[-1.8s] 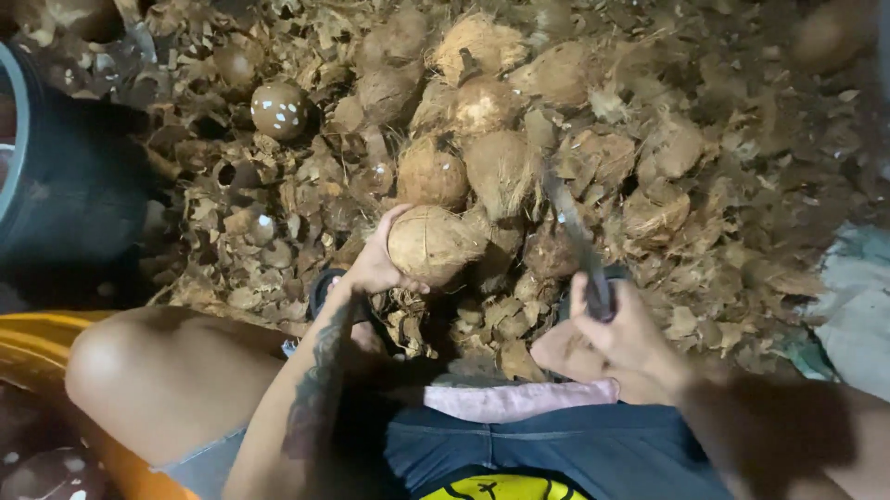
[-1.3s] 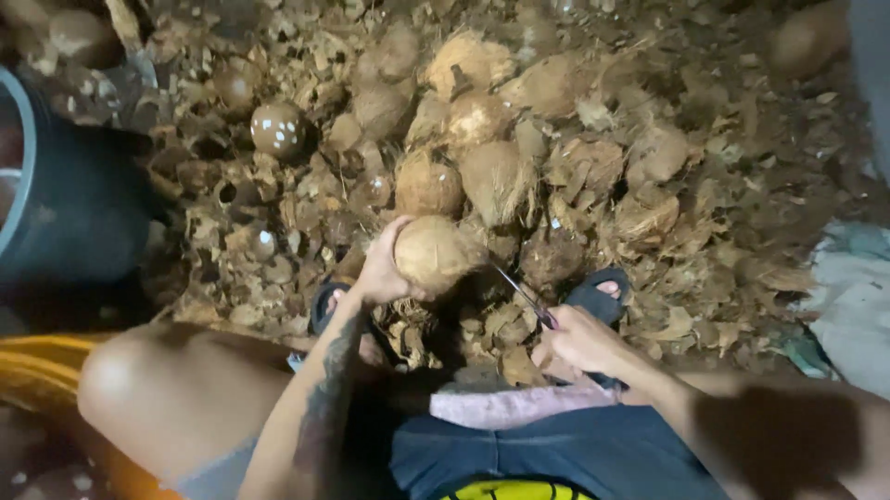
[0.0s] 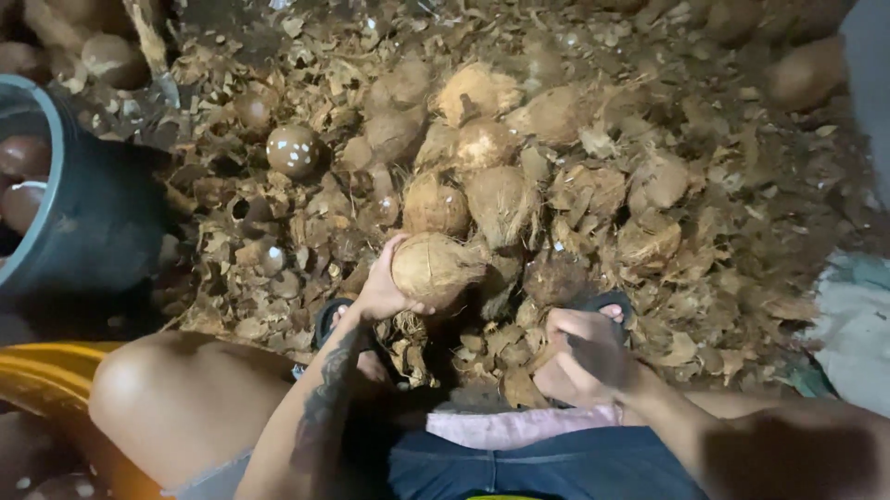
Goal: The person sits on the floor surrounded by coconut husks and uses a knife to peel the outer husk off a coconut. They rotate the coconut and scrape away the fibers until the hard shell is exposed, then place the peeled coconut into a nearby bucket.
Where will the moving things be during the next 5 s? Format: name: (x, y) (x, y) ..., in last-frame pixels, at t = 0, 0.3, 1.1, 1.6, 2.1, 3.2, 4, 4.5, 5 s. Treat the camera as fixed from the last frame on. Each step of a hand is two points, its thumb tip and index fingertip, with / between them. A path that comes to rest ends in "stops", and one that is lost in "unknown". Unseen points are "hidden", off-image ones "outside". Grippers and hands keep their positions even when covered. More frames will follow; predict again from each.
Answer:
brown fibrous coconut: (434, 269) (437, 270) (450, 275) (457, 275) (450, 276) (438, 287) (450, 292) (442, 296) (449, 294)
curved knife with taped handle: (590, 350) (548, 291) (551, 204) (552, 221) stops
left hand: (432, 313)/(409, 234) (432, 312)/(409, 234) (444, 323)/(434, 230) (458, 318)/(442, 236) (453, 312)/(447, 247) (439, 301)/(438, 272) (445, 259)/(446, 265) (408, 258)/(427, 270) (435, 252)/(434, 268)
right hand: (545, 344)/(530, 339) (563, 341)/(561, 342) (542, 256)/(565, 231) (483, 249)/(491, 253) (465, 290)/(480, 301) (457, 296)/(448, 284) (451, 282)/(442, 265) (450, 282)/(454, 272) (450, 294)/(453, 270)

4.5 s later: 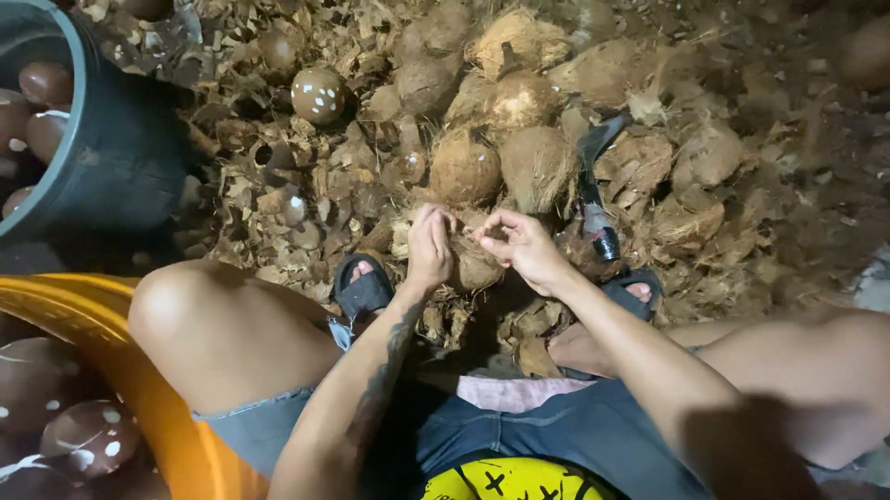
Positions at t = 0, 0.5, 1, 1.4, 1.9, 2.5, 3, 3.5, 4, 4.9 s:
brown fibrous coconut: (467, 258) (474, 256) (451, 236) (471, 236) (453, 235) (442, 232) (432, 219) (434, 220) (444, 220) (447, 221)
left hand: (435, 216)/(453, 231) (464, 211)/(460, 228) (402, 184)/(411, 206) (436, 182)/(440, 206) (460, 208)/(405, 215) (433, 196)/(389, 207) (459, 213)/(378, 200) (464, 212)/(382, 198) (481, 223)/(398, 187) (482, 228)/(401, 185)
right hand: (477, 244)/(483, 234) (476, 257)/(481, 232) (532, 298)/(511, 286) (500, 292)/(507, 290) (484, 236)/(480, 255) (515, 291)/(504, 295) (532, 302)/(529, 319) (508, 291)/(512, 274) (483, 282)/(495, 274) (510, 327)/(523, 335)

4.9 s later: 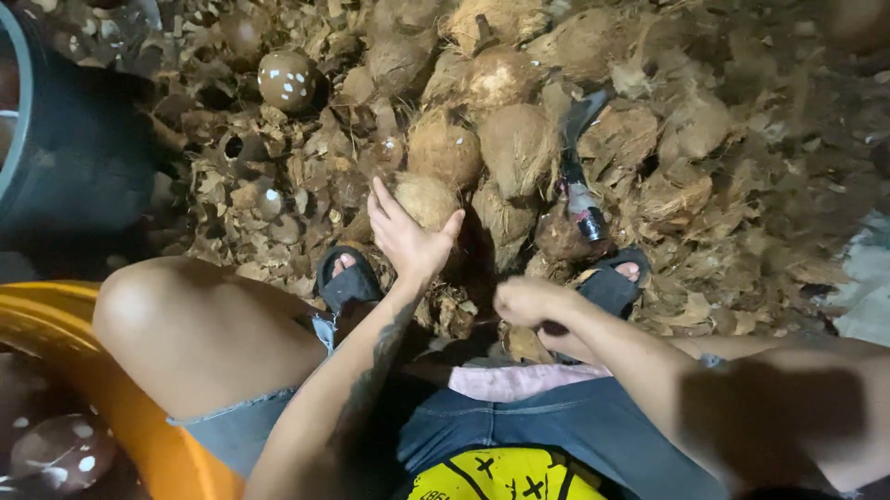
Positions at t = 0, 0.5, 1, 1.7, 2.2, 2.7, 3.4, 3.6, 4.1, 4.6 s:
brown fibrous coconut: (424, 211) (440, 234) (461, 247) (450, 237) (433, 238) (416, 224) (416, 224) (417, 223) (443, 231) (460, 236)
left hand: (461, 216)/(373, 176) (431, 198)/(422, 190) (463, 211)/(463, 205) (430, 207)/(429, 205) (436, 192)/(391, 196) (398, 186)/(389, 191) (399, 185)/(374, 204) (411, 197)/(393, 193) (467, 263)/(436, 183) (482, 265)/(447, 199)
right hand: (498, 314)/(512, 321) (478, 239)/(474, 227) (463, 224)/(464, 202) (508, 170)/(488, 181) (442, 234)/(458, 197) (464, 250)/(462, 255) (502, 327)/(520, 333) (522, 289)/(520, 295) (484, 233)/(492, 219) (467, 224)/(470, 210)

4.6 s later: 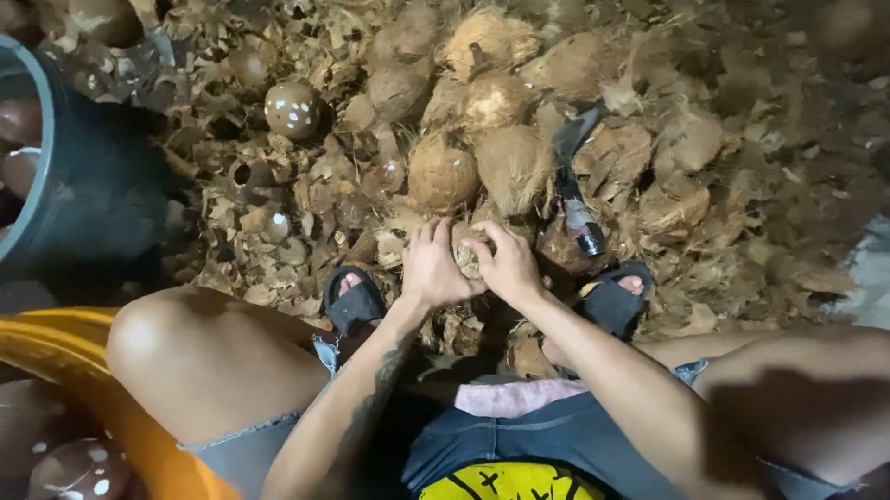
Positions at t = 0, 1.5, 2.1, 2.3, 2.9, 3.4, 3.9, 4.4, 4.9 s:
brown fibrous coconut: (462, 256) (437, 269) (420, 276) (409, 280) (403, 284) (404, 285) (419, 271) (413, 267) (407, 270)
left hand: (484, 283)/(448, 220) (431, 316)/(442, 233) (399, 327)/(427, 232) (387, 299)/(416, 233) (415, 282)/(404, 242) (413, 280)/(401, 240) (426, 275)/(421, 214) (412, 295)/(419, 230) (413, 270)/(392, 224)
right hand: (468, 244)/(470, 230) (502, 238)/(504, 241) (450, 240)/(445, 246) (450, 243)/(443, 257) (449, 285)/(460, 298) (469, 298)/(452, 288) (455, 284)/(471, 289) (462, 293)/(468, 287) (516, 304)/(506, 264)

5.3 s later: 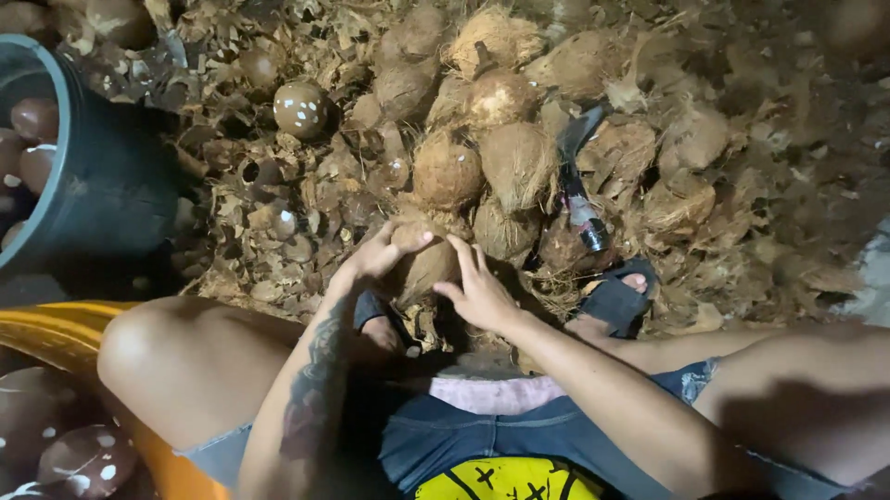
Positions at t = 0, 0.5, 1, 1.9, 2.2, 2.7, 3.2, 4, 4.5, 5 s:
brown fibrous coconut: (424, 264) (431, 244) (428, 252) (420, 255) (434, 255) (423, 252) (432, 245) stops
curved knife with taped handle: (573, 182) (573, 182) (573, 182) (573, 182) (574, 177) (575, 190) (644, 199) (491, 288) (490, 289) (488, 280)
left hand: (433, 234)/(411, 224) (445, 218)/(389, 230) (437, 224)/(398, 226) (413, 231)/(393, 218) (432, 243)/(422, 209) (429, 228)/(412, 213) (436, 219)/(417, 203) (418, 216)/(412, 206) (426, 218)/(417, 207) (430, 218)/(414, 203)
right hand: (432, 290)/(445, 236) (435, 276)/(438, 255) (447, 270)/(449, 268) (546, 317)/(535, 289) (587, 229)/(609, 202) (606, 245)/(604, 245) (596, 267)/(587, 254) (495, 323)/(496, 340) (493, 322)/(496, 343) (492, 331)/(496, 343)

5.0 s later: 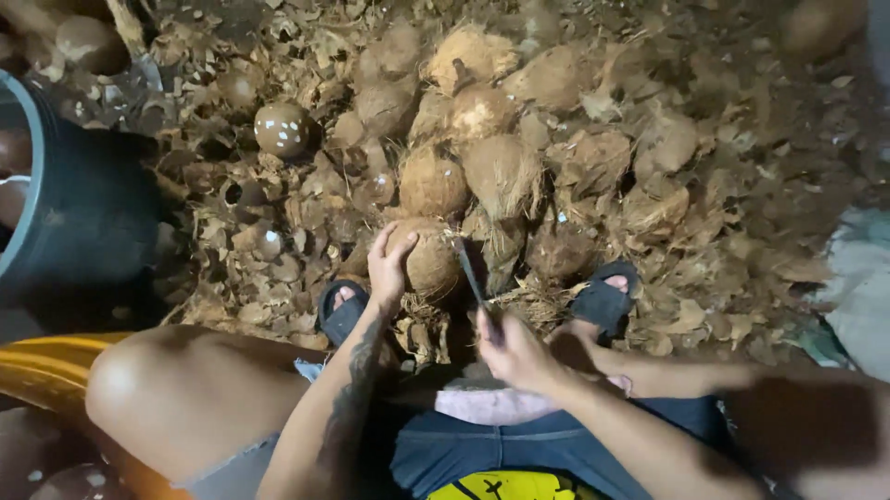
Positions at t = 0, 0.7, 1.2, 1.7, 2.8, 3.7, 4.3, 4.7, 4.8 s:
brown fibrous coconut: (424, 260) (424, 259) (427, 259) (428, 259) (425, 260) (408, 251) (419, 261) stops
curved knife with taped handle: (477, 292) (477, 304) (473, 308) (490, 294) (480, 298) (483, 297) (472, 299) (508, 304) (489, 312)
left hand: (417, 233)/(400, 218) (416, 235)/(401, 219) (419, 235)/(404, 218) (415, 235)/(402, 221) (412, 235)/(402, 222) (373, 231)/(387, 230) (405, 240)/(394, 224) stops
right hand: (484, 342)/(489, 353) (479, 359)/(481, 360) (479, 353)/(479, 351) (477, 358)/(477, 348) (492, 356)/(493, 353) (480, 336)/(482, 343) (478, 345)/(478, 323) (496, 346)/(508, 356) (492, 345)/(505, 353)

